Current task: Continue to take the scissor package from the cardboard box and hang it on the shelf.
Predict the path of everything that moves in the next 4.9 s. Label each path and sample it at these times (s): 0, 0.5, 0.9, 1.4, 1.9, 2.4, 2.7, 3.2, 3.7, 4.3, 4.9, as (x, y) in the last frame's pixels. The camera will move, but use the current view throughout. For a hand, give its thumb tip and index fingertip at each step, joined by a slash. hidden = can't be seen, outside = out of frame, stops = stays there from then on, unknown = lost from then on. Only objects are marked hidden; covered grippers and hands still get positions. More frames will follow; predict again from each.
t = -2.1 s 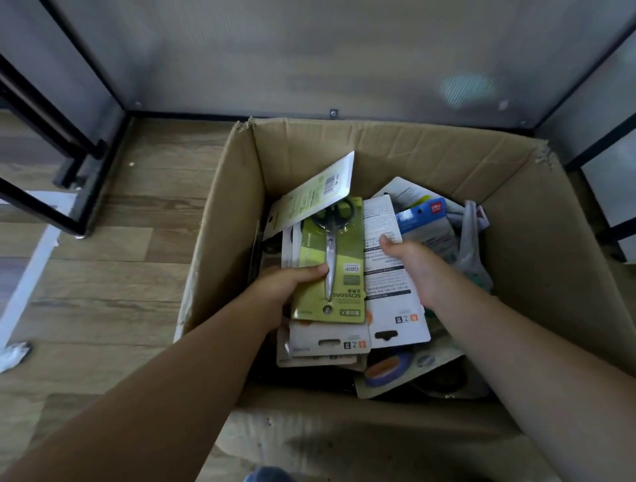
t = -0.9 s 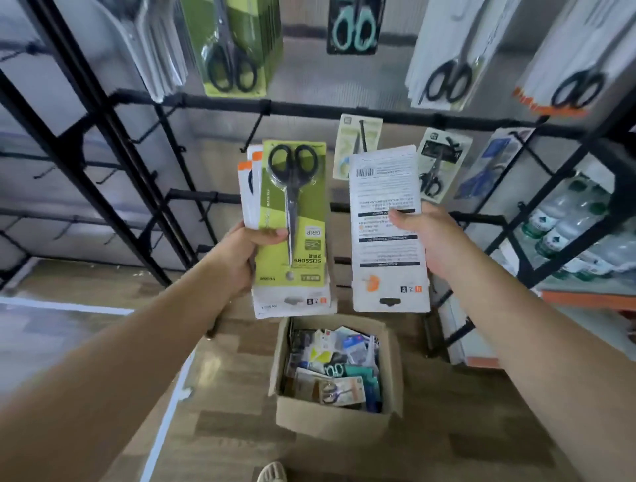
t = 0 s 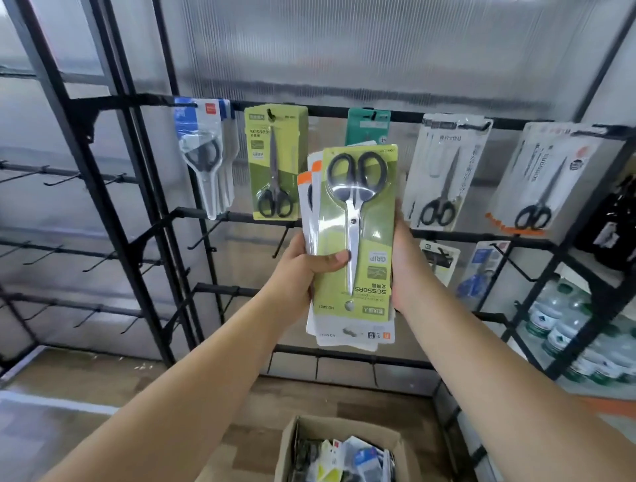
green scissor package: (356, 234) (346, 250) (364, 256) (380, 282) (377, 274) (422, 221) (401, 207) (323, 210) (348, 246) (389, 252) (309, 214)
white and orange scissor package: (353, 331) (299, 331) (309, 323) (346, 347) (351, 360) (337, 247) (314, 202) (246, 149) (330, 150) (353, 201) (258, 227)
white and orange scissor package: (305, 204) (313, 200) (344, 211) hidden hidden hidden hidden hidden hidden (326, 221) (206, 210)
left hand: (348, 264)/(337, 234) (321, 279)/(328, 252) (352, 250)/(313, 215) (371, 254)/(340, 238) (363, 280)/(343, 236) (325, 219)/(301, 221) (364, 199)/(350, 209) (290, 170)/(279, 164) (335, 169)/(314, 185) (359, 257)/(374, 265) (238, 238)/(250, 241)
right hand: (380, 195)/(342, 225) (365, 216)/(352, 207) (388, 225)/(386, 221) (396, 239)/(408, 247) (371, 230)/(370, 235) (434, 194)/(430, 198) (420, 193)/(411, 198) (393, 244)/(402, 218) (344, 283)/(351, 248) (387, 268)/(377, 251) (307, 229)/(309, 214)

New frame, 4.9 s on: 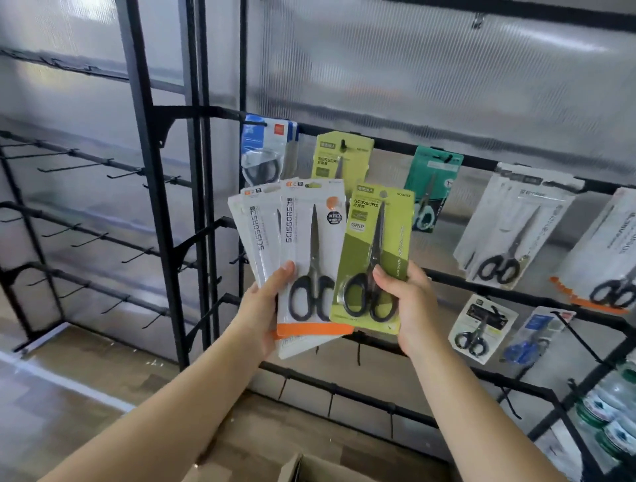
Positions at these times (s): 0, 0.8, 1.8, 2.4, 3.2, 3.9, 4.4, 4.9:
green scissor package: (374, 256) (334, 197) (341, 191) stops
white and orange scissor package: (313, 258) (225, 209) (231, 211) (300, 243) outside outside outside outside
white and orange scissor package: (264, 234) (177, 180) (174, 198) (215, 216) outside outside outside outside
left hand: (294, 270)/(300, 271) (241, 233)/(257, 239) (232, 237)/(242, 237) (258, 256)/(265, 249) (569, 311)/(536, 295) (632, 315)/(595, 301) (606, 298)/(574, 293) (596, 296)/(572, 293)
right hand: (368, 271)/(373, 255) (324, 206)/(359, 174) (275, 252)/(287, 233) (334, 283)/(346, 260) outside outside (613, 322)/(616, 314) outside

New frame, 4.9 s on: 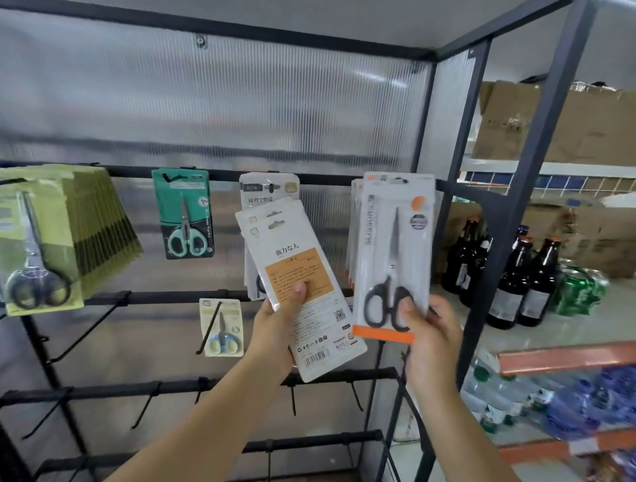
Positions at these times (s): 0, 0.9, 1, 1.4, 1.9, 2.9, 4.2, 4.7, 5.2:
white and orange scissor package: (394, 258) (400, 244) (389, 241) stops
white and orange scissor package: hidden hidden hidden hidden (292, 249) hidden (345, 284) (418, 263) (400, 248)
white Japanese-label scissor package: hidden hidden hidden (311, 280) (322, 286) (318, 244) (305, 287) (318, 279) (318, 273)
white Japanese-label scissor package: (303, 290) (316, 285) (317, 287) (365, 281) (365, 278) (341, 290) (280, 288) (266, 266) (264, 259)
left hand: (307, 288)/(305, 288) (319, 283)/(313, 279) (322, 286)/(316, 282) (317, 297)/(325, 290) (337, 318)/(327, 295) (327, 265)/(347, 269) (314, 304)/(322, 301) (303, 276)/(305, 275) (300, 268)/(301, 269)
right hand: (400, 305)/(404, 299) (406, 277)/(416, 256) (379, 276)/(380, 264) (367, 310)/(366, 298) (372, 306)/(371, 292) (328, 318)/(319, 300) (338, 313)/(381, 266) (414, 285)/(447, 248) (403, 267)/(426, 238)

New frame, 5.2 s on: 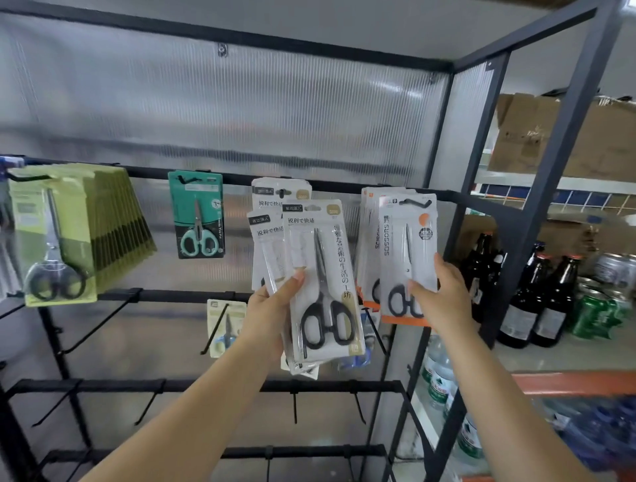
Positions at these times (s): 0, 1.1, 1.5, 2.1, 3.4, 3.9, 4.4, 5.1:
white and orange scissor package: (408, 258) (397, 250) stops
white Japanese-label scissor package: (323, 280) (291, 267) (292, 264) (294, 219) hidden hidden hidden hidden
white Japanese-label scissor package: (270, 263) (210, 301) (214, 310) (254, 273) (280, 246) stops
left hand: (305, 274)/(307, 275) (213, 291)/(219, 294) (213, 300)/(220, 301) (253, 271)/(257, 267) (238, 369)/(241, 358) outside outside outside
right hand: (410, 278)/(435, 250) (302, 283)/(319, 247) (305, 267)/(321, 235) (277, 307)/(298, 254) (281, 355)/(283, 352) outside outside outside

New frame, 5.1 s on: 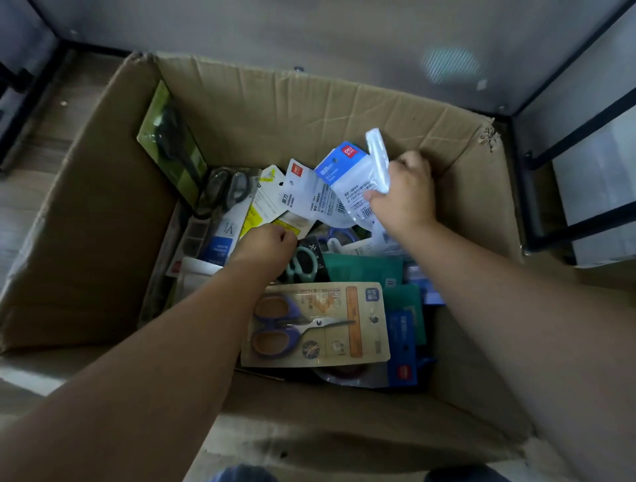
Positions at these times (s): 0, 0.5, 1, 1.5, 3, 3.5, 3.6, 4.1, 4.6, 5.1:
blue-topped clear scissor pouch: (383, 194) (392, 249) (389, 237) hidden hidden hidden hidden hidden hidden hidden
blue-topped clear scissor pouch: (353, 184) (334, 197) (340, 176) hidden hidden hidden hidden hidden hidden hidden
left hand: (284, 230)/(279, 253) (284, 232)/(279, 251) (288, 231)/(283, 254) (285, 7)/(262, 28) unknown
right hand: (368, 189)/(387, 178) (342, 242)/(361, 193) (371, 202)/(377, 185) outside unknown

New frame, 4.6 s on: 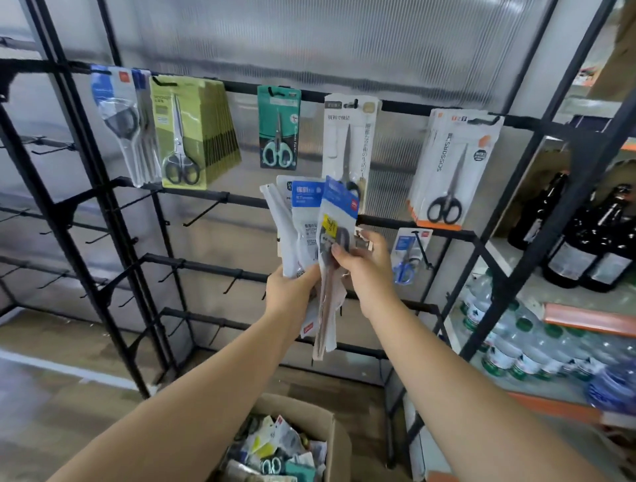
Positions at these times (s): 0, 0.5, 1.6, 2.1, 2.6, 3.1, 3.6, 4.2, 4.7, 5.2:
blue-topped clear scissor pouch: (335, 253) (180, 229) outside outside outside (12, 95) outside outside outside hidden
blue-topped clear scissor pouch: (307, 224) (153, 209) (8, 110) (6, 110) (3, 108) (5, 106) (50, 112) (37, 135) (77, 122) (83, 125)
white scissor pouch and card bundle: (283, 229) (107, 217) outside outside outside outside outside (3, 120) outside outside
left hand: (322, 266)/(317, 267) (158, 226)/(151, 228) (1, 123)/(24, 127) outside/(21, 126) outside/(18, 124) outside/(19, 120) (5, 127)/(26, 135) (26, 131)/(21, 130) (14, 120)/(6, 122) (22, 126)/(14, 128)
right hand: (329, 247)/(353, 230) (214, 232)/(215, 171) (89, 125)/(80, 77) (65, 109)/(51, 54) (81, 114)/(78, 64) (88, 106)/(113, 84) (47, 92)/(44, 82) (24, 103)/(20, 80) (64, 68)/(69, 58) (79, 70)/(85, 56)

